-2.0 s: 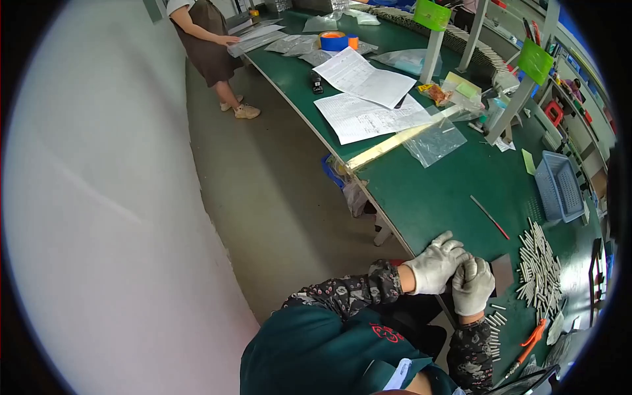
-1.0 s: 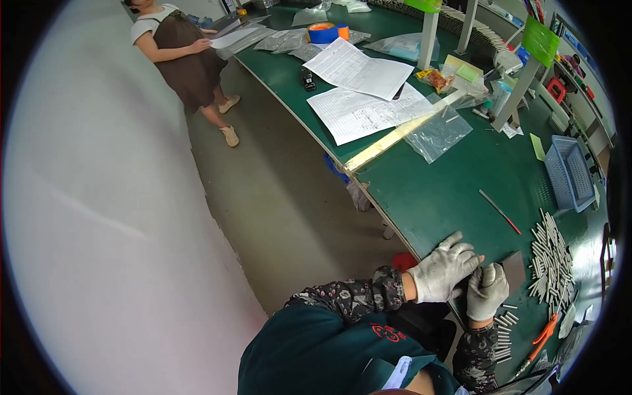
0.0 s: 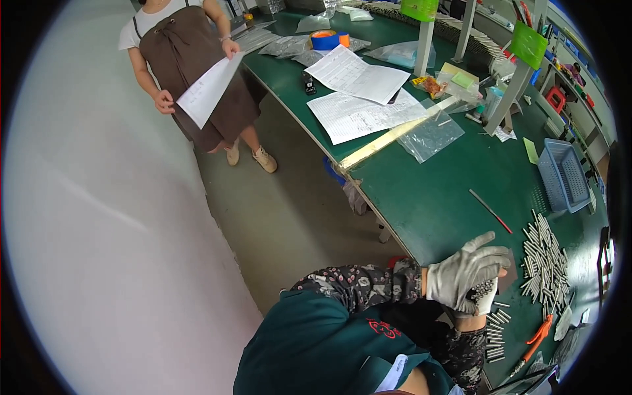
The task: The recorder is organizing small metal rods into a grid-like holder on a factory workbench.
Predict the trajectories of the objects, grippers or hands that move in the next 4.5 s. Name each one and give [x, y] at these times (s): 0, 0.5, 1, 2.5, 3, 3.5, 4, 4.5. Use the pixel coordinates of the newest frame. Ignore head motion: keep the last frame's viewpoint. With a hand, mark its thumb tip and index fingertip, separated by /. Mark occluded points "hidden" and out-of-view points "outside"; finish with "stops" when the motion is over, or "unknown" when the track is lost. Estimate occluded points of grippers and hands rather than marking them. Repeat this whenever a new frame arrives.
bundle of metal rods: [480, 289] [483, 286] [475, 288] [460, 285] [466, 277] [466, 261] [459, 267] [457, 261]
left hand: [476, 320]/[506, 265] [491, 304]/[499, 273] [486, 299]/[491, 281] [470, 294]/[476, 276] [471, 293]/[474, 271] [469, 283]/[481, 260] [464, 282]/[472, 262] [463, 280]/[481, 244]
right hand: [489, 264]/[479, 257] [492, 275]/[480, 264] [484, 275]/[476, 266] [462, 282]/[466, 270] [480, 271]/[474, 261] [487, 263]/[477, 249] [479, 268]/[470, 252] [479, 265]/[469, 252]

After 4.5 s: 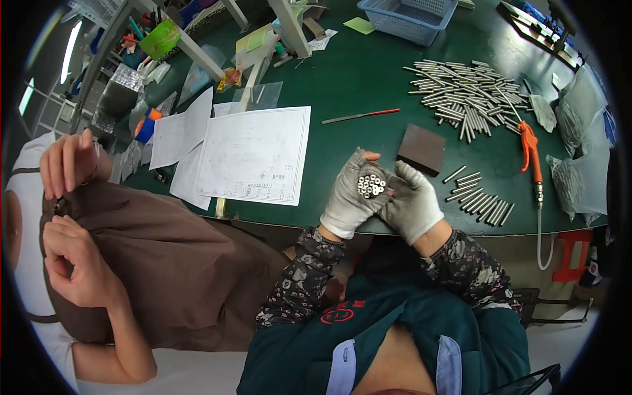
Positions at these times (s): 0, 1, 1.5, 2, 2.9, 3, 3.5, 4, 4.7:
bundle of metal rods: [371, 186] [367, 176] [371, 176] [378, 169] hidden hidden hidden [386, 166] [378, 182]
brown sanding block: [422, 149] [422, 149] [414, 140] [408, 136] [422, 145] stops
left hand: [394, 195]/[374, 152] [389, 188]/[371, 143] [386, 189]/[373, 139] [394, 188]/[366, 134] [396, 187]/[397, 173] [392, 182]/[394, 168] [397, 190]/[400, 169] [413, 181]/[394, 148] [394, 174]/[377, 143]
right hand: [397, 165]/[377, 166] [378, 177]/[380, 158] [418, 162]/[415, 130] [412, 152]/[409, 123] [345, 178]/[347, 146] [348, 157]/[355, 145] [373, 168]/[374, 148] [409, 156]/[385, 150] [385, 204]/[372, 164]

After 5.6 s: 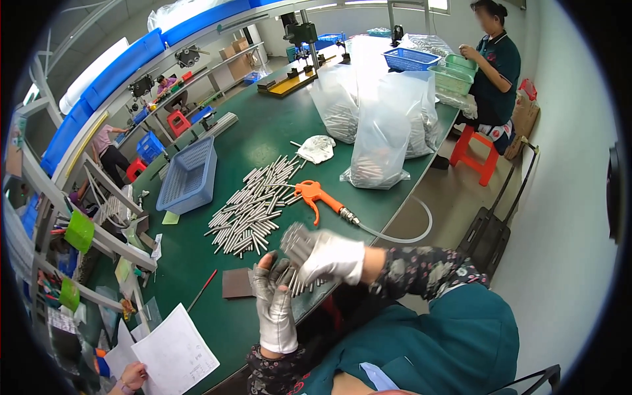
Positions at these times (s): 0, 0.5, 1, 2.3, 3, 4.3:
bundle of metal rods: [299, 247] [380, 118] hidden hidden hidden hidden
handful of metal rods: [304, 284] [304, 284] [304, 284] [297, 272] [303, 269] [271, 258]
left hand: [283, 289]/[268, 255] [237, 339]/[222, 329] [238, 344]/[223, 336] [313, 281]/[281, 263] [312, 279]/[271, 259] [268, 268]/[260, 264]
right hand: [303, 282]/[289, 261] [393, 123]/[391, 113] [380, 130]/[379, 121] [300, 263]/[293, 252] [302, 242]/[287, 247] [308, 249]/[302, 256]

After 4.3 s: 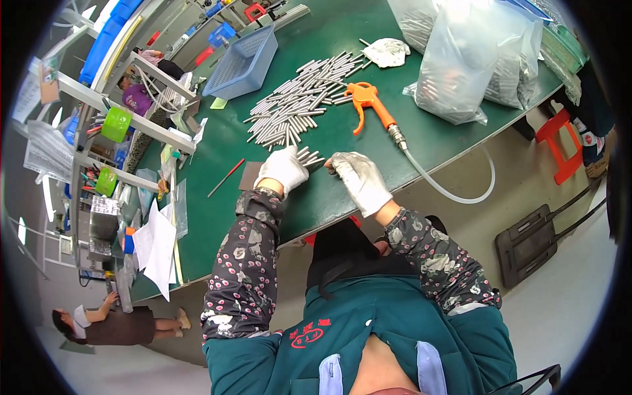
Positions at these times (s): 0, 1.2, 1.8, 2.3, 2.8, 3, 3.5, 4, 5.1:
handful of metal rods: [305, 158] [270, 171] [494, 76] [582, 78] hidden hidden hidden hidden hidden
left hand: [298, 168]/[292, 162] [282, 169]/[283, 150] [486, 114]/[489, 99] [579, 87]/[578, 92] unknown
right hand: [336, 160]/[331, 165] [310, 214]/[312, 217] [479, 227]/[467, 230] [537, 267]/[529, 267] [543, 283]/[539, 284] [532, 302]/[530, 300] [558, 273]/[553, 273] [560, 248]/[555, 250] [522, 204]/[519, 208]

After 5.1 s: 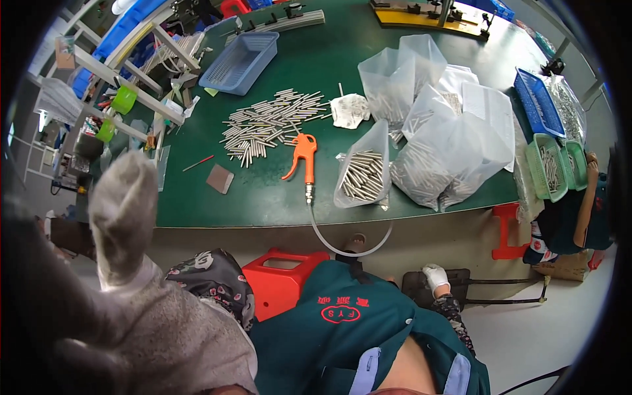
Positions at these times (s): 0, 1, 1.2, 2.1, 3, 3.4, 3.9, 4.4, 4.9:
brown sanding block: [219, 179] [219, 179] [219, 180] [195, 151] [195, 147] [197, 152] [198, 152] [194, 157] [194, 157]
orange air blow gun: [303, 153] [303, 153] [303, 153] [303, 153] [303, 153] [303, 153] [332, 135] [342, 132] [342, 132]
batch of loose metal rods: hidden hidden hidden hidden hidden hidden hidden [240, 150] [258, 149]
left hand: [164, 175]/[156, 183] [214, 214]/[196, 200] [233, 192]/[209, 176] [196, 149]/[178, 143] [196, 149]/[183, 141] [199, 156]/[186, 148] [202, 157]/[189, 149] [222, 160]/[207, 141] [259, 165]/[254, 140]
right hand: [421, 267]/[419, 268] [410, 296]/[410, 296] [397, 296]/[397, 297] [324, 251]/[326, 248] [298, 258]/[298, 254] [286, 233]/[287, 229] [337, 163]/[346, 152] [281, 141]/[298, 122] [262, 160]/[274, 138]

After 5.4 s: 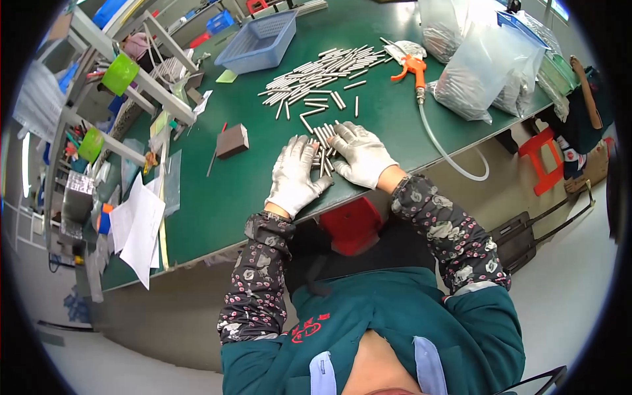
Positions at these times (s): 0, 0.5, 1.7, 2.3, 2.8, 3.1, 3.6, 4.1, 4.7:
batch of loose metal rods: [323, 148] [328, 155] [335, 158] [336, 159] [322, 163] [327, 163] [328, 162] [330, 161] [323, 161]
left hand: [325, 180]/[313, 144] [317, 174]/[311, 145] [356, 189]/[337, 178] [354, 194]/[340, 180] [330, 196]/[314, 183] [335, 187]/[322, 181] [341, 194]/[328, 181] [337, 194]/[337, 177] [318, 191]/[306, 173]
right hand: [337, 162]/[332, 139] [350, 158]/[343, 151] [367, 152]/[372, 141] [376, 181]/[365, 172] [351, 200]/[345, 169] [358, 194]/[353, 170] [352, 193]/[354, 165] [366, 195]/[358, 165] [350, 204]/[339, 169]

